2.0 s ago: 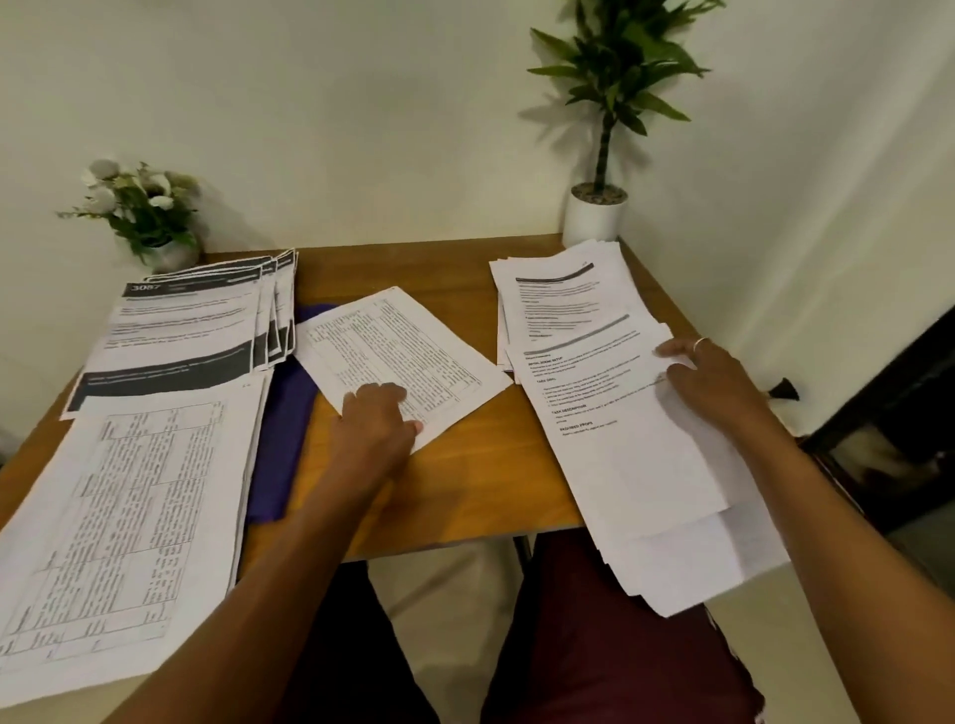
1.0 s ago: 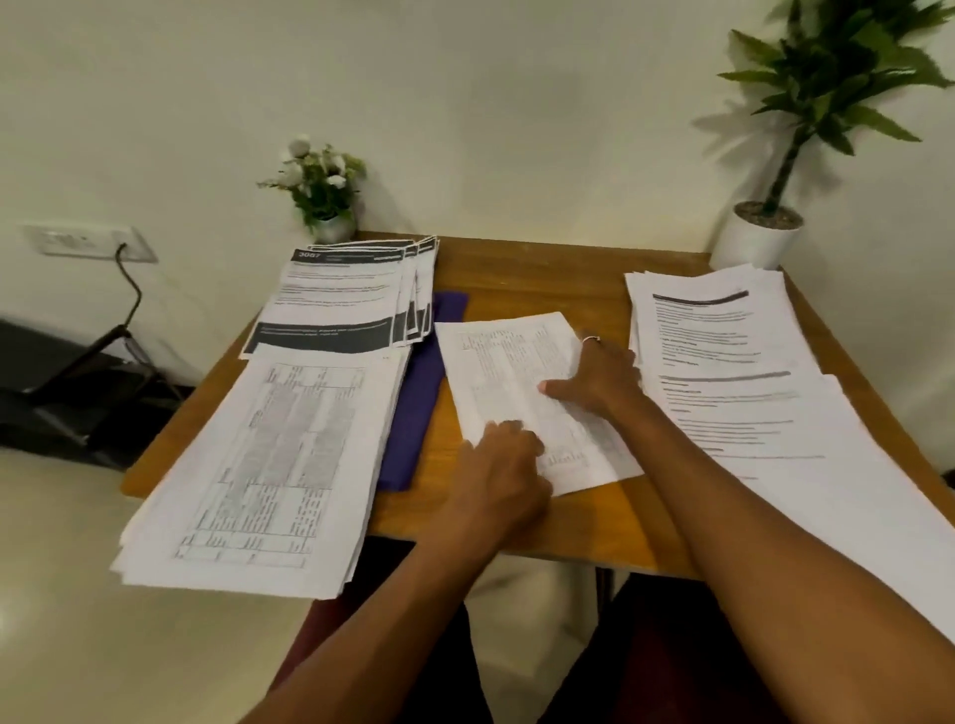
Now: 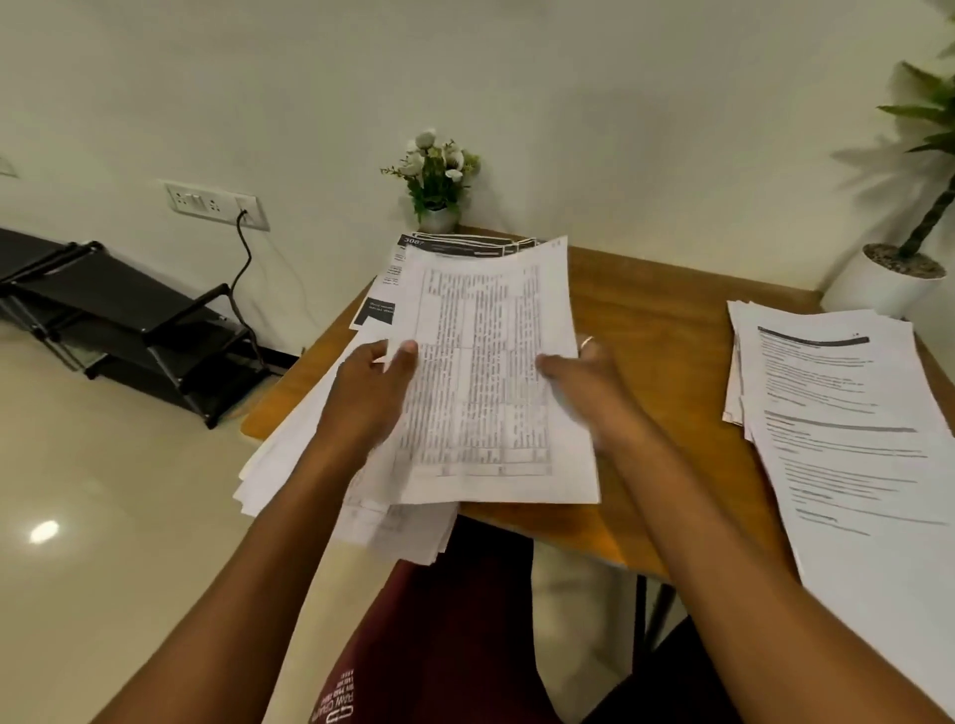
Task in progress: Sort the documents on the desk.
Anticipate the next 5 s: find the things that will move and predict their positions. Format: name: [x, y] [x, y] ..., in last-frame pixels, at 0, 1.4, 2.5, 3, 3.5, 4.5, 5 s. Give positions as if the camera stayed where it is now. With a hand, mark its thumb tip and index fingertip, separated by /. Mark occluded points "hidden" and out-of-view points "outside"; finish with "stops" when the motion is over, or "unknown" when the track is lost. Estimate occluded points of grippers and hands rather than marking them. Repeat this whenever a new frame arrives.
stack of sheets printed with tables: [306, 455] [394, 441] [535, 477] [612, 460] [709, 318] [640, 448] [629, 461]
stack of flyers with dark bands: [397, 276] [397, 276] [452, 298] stops
single sheet printed with a table: [480, 373] [399, 439] hidden hidden hidden hidden hidden
left hand: [411, 341]/[396, 339] [367, 403]/[368, 395] [394, 331]/[386, 349] [494, 323]/[502, 362] [622, 322]/[623, 308] [564, 391]/[570, 381] [561, 404]/[568, 396]
right hand: [539, 359]/[542, 345] [458, 425]/[472, 400] [583, 463]/[574, 431] [670, 467]/[654, 431] [727, 350]/[747, 328] [674, 462]/[673, 430] [682, 421]/[690, 441]

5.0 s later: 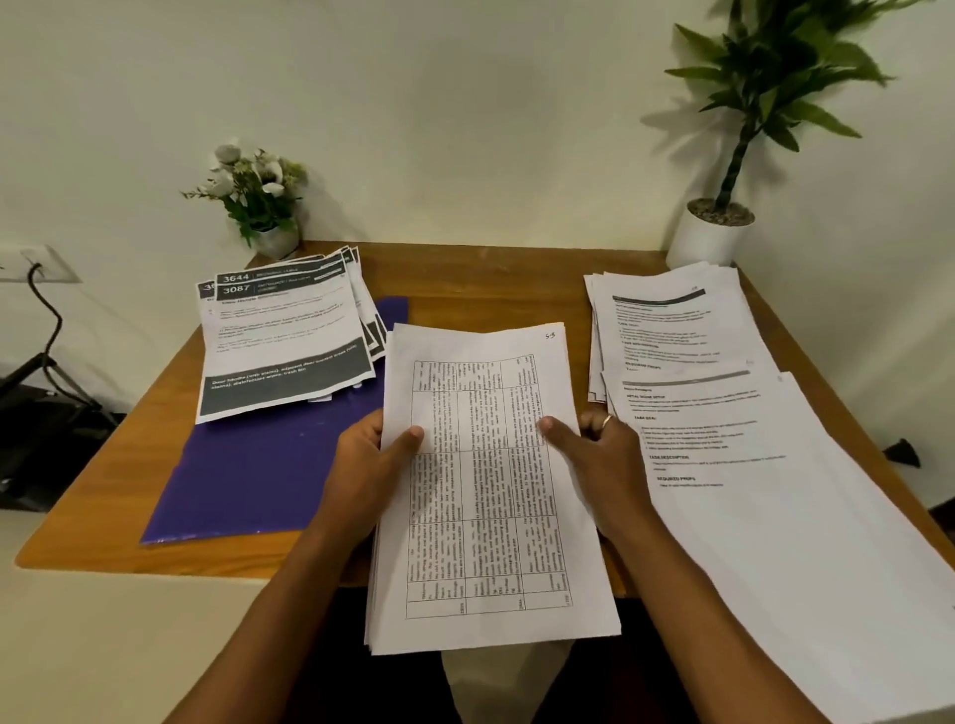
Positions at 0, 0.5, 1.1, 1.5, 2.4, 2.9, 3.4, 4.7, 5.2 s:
stack of sheets printed with tables: [485, 481] [479, 483] [491, 476] [443, 487] [436, 503] [437, 493] [437, 493] [432, 485] [428, 487]
single sheet printed with a table: hidden hidden hidden hidden hidden hidden [564, 420] [639, 279] [535, 354]
left hand: [416, 430]/[423, 418] [394, 417]/[406, 403] [424, 404]/[391, 368] [373, 420]/[379, 419] [373, 422]/[381, 405] [376, 422]/[381, 419] [378, 422]/[384, 422] [354, 417]/[366, 402] [357, 421]/[371, 407]
right hand: [540, 419]/[554, 435] [590, 405]/[577, 398] [574, 405]/[561, 409] [548, 404]/[546, 393] [527, 401]/[514, 401] [518, 410]/[526, 394] [552, 401]/[568, 370] [708, 271]/[713, 258] [589, 341]/[587, 327]

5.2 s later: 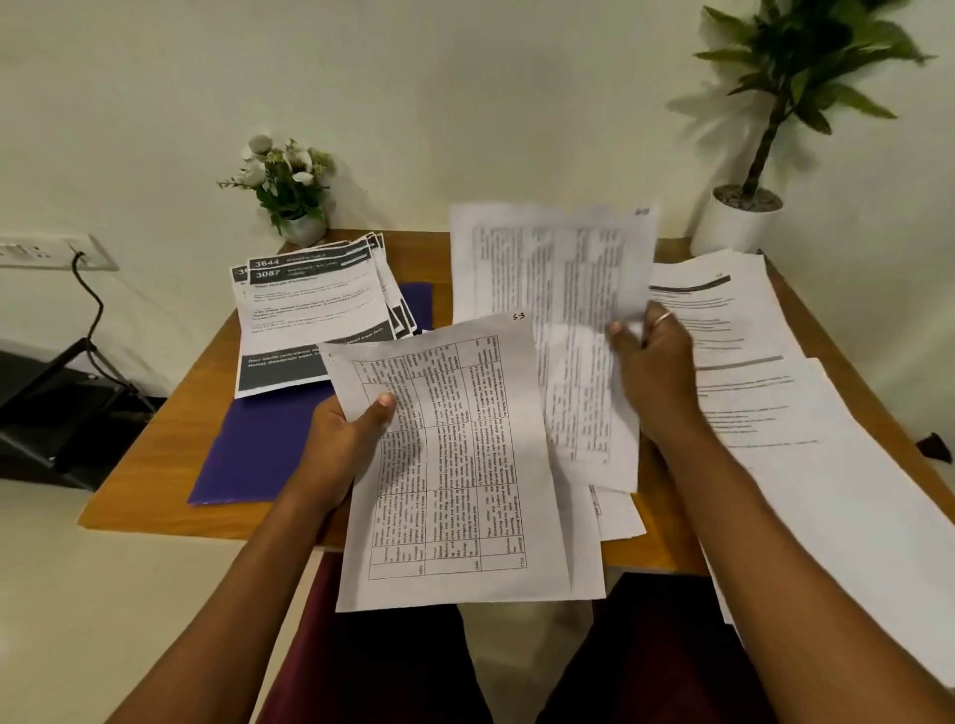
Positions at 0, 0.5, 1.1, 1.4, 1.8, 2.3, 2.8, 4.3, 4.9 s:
stack of sheets printed with tables: [455, 463] [463, 471] [465, 465] [468, 465] [470, 466] [470, 467] [437, 459] [399, 457] [387, 456]
single sheet printed with a table: [560, 336] [483, 340] hidden hidden hidden hidden hidden hidden hidden
single sheet printed with a table: hidden hidden hidden hidden hidden [578, 425] [556, 420] [546, 375] [562, 276]
left hand: [388, 399]/[400, 386] [407, 416]/[416, 404] [397, 405]/[405, 402] [403, 420]/[406, 404] [407, 422]/[411, 405] [405, 422]/[407, 404] [354, 395]/[364, 391] [303, 383]/[306, 384] [290, 394]/[301, 390]
right hand: [614, 324]/[612, 310] [515, 407]/[535, 400] [532, 392]/[549, 364] [563, 366]/[564, 354] [571, 372]/[576, 355] [554, 368]/[566, 370] [547, 375]/[567, 357] [578, 333]/[583, 320] [658, 240]/[652, 229]

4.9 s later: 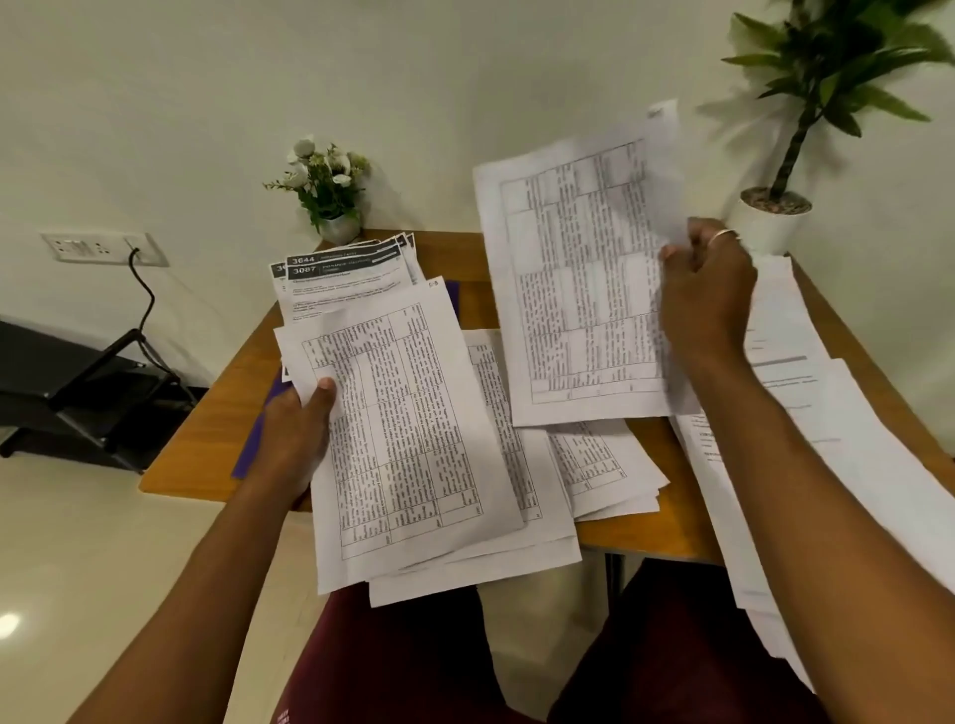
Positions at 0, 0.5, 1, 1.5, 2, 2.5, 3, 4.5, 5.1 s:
stack of sheets printed with tables: [415, 440] [420, 450] [440, 470] [443, 471] [444, 472] [446, 496] [451, 469] [452, 463] [461, 467]
single sheet printed with a table: [586, 272] [531, 422] hidden hidden hidden hidden hidden hidden hidden
single sheet printed with a table: hidden hidden hidden [566, 406] [589, 298] [515, 305] [440, 447] [440, 441] [446, 423]
single sheet printed with a table: hidden hidden hidden hidden hidden hidden [581, 400] [590, 333] [655, 263]
left hand: [328, 377]/[337, 375] [340, 385]/[346, 384] [380, 396]/[371, 400] [382, 396]/[372, 405] [382, 400]/[353, 387] [382, 399]/[364, 399] [384, 388]/[368, 396] [516, 558]/[491, 436] [505, 505]/[507, 456]
right hand: [680, 237]/[675, 228] [536, 376]/[539, 352] [535, 380]/[546, 364] [555, 373]/[581, 346] [641, 249]/[647, 248] [589, 251]/[593, 239] [491, 398]/[503, 385] [648, 295]/[651, 289] [744, 253]/[755, 240]

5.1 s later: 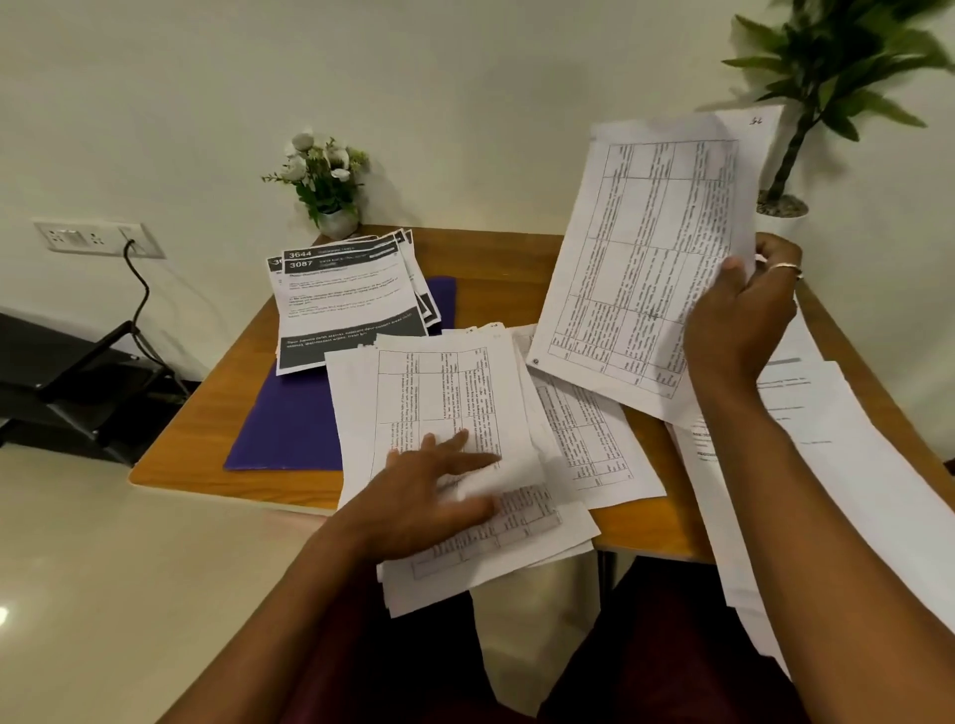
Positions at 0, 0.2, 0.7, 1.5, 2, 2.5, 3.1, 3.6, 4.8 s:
stack of sheets printed with tables: [455, 463] [450, 464] [455, 468] [447, 455] [443, 448] [433, 472] [432, 476] [440, 461] [430, 465]
single sheet printed with a table: [440, 418] [443, 414] [415, 369] [414, 414] [417, 425] hidden hidden hidden hidden
single sheet printed with a table: [652, 261] [665, 262] [603, 324] [491, 395] hidden hidden hidden hidden hidden
single sheet printed with a table: [589, 436] [589, 436] [589, 436] [589, 436] [589, 436] [589, 436] [589, 436] [589, 436] [522, 419]
left hand: [498, 501]/[501, 452] [511, 512]/[505, 451] [377, 421]/[390, 410] [450, 494]/[451, 436] [523, 523]/[466, 446] [431, 387]/[429, 395] [430, 373]/[451, 396] [427, 422]/[427, 410] [434, 422]/[428, 411]
right hand: [740, 252]/[751, 240] [748, 261]/[764, 246] [687, 300]/[697, 281] [497, 390]/[503, 381] [490, 382]/[519, 358] [437, 413]/[435, 405] [446, 401]/[442, 407] [524, 395]/[541, 352] [545, 406]/[595, 364]

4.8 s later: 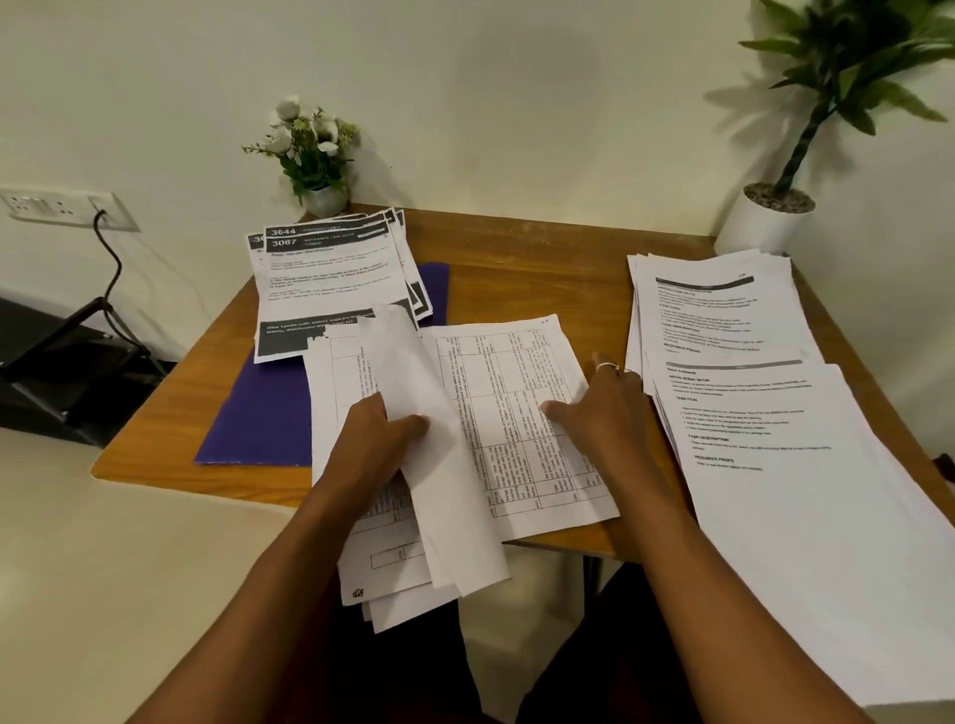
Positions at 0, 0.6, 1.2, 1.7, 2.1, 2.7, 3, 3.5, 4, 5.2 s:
stack of sheets printed with tables: [418, 463] [436, 457] [460, 441] [484, 390] [547, 258] [527, 290] [469, 325] [325, 432] [316, 454] [276, 456]
stack of flyers with dark bands: [333, 282] [333, 282] [333, 282] [333, 282] [333, 282] [333, 282] [333, 282] [333, 282] [333, 282] [311, 248]
single sheet printed with a table: [519, 422] [521, 422] [576, 413] hidden hidden hidden hidden hidden hidden hidden
left hand: [423, 418]/[417, 405] [424, 410]/[420, 401] [373, 397]/[369, 393] [431, 382]/[429, 370] [475, 284]/[458, 257] [475, 333]/[466, 319] [414, 308]/[412, 299] [337, 380]/[330, 348] [347, 378]/[357, 365] [337, 355]/[339, 363]
right hand: [540, 404]/[593, 361] [489, 399]/[521, 344] [536, 390]/[556, 381] [547, 404]/[548, 370] [609, 270]/[638, 240] [572, 331]/[579, 315] [518, 366]/[518, 330] [456, 366]/[472, 336] [411, 421]/[445, 382] [376, 281]/[392, 266]

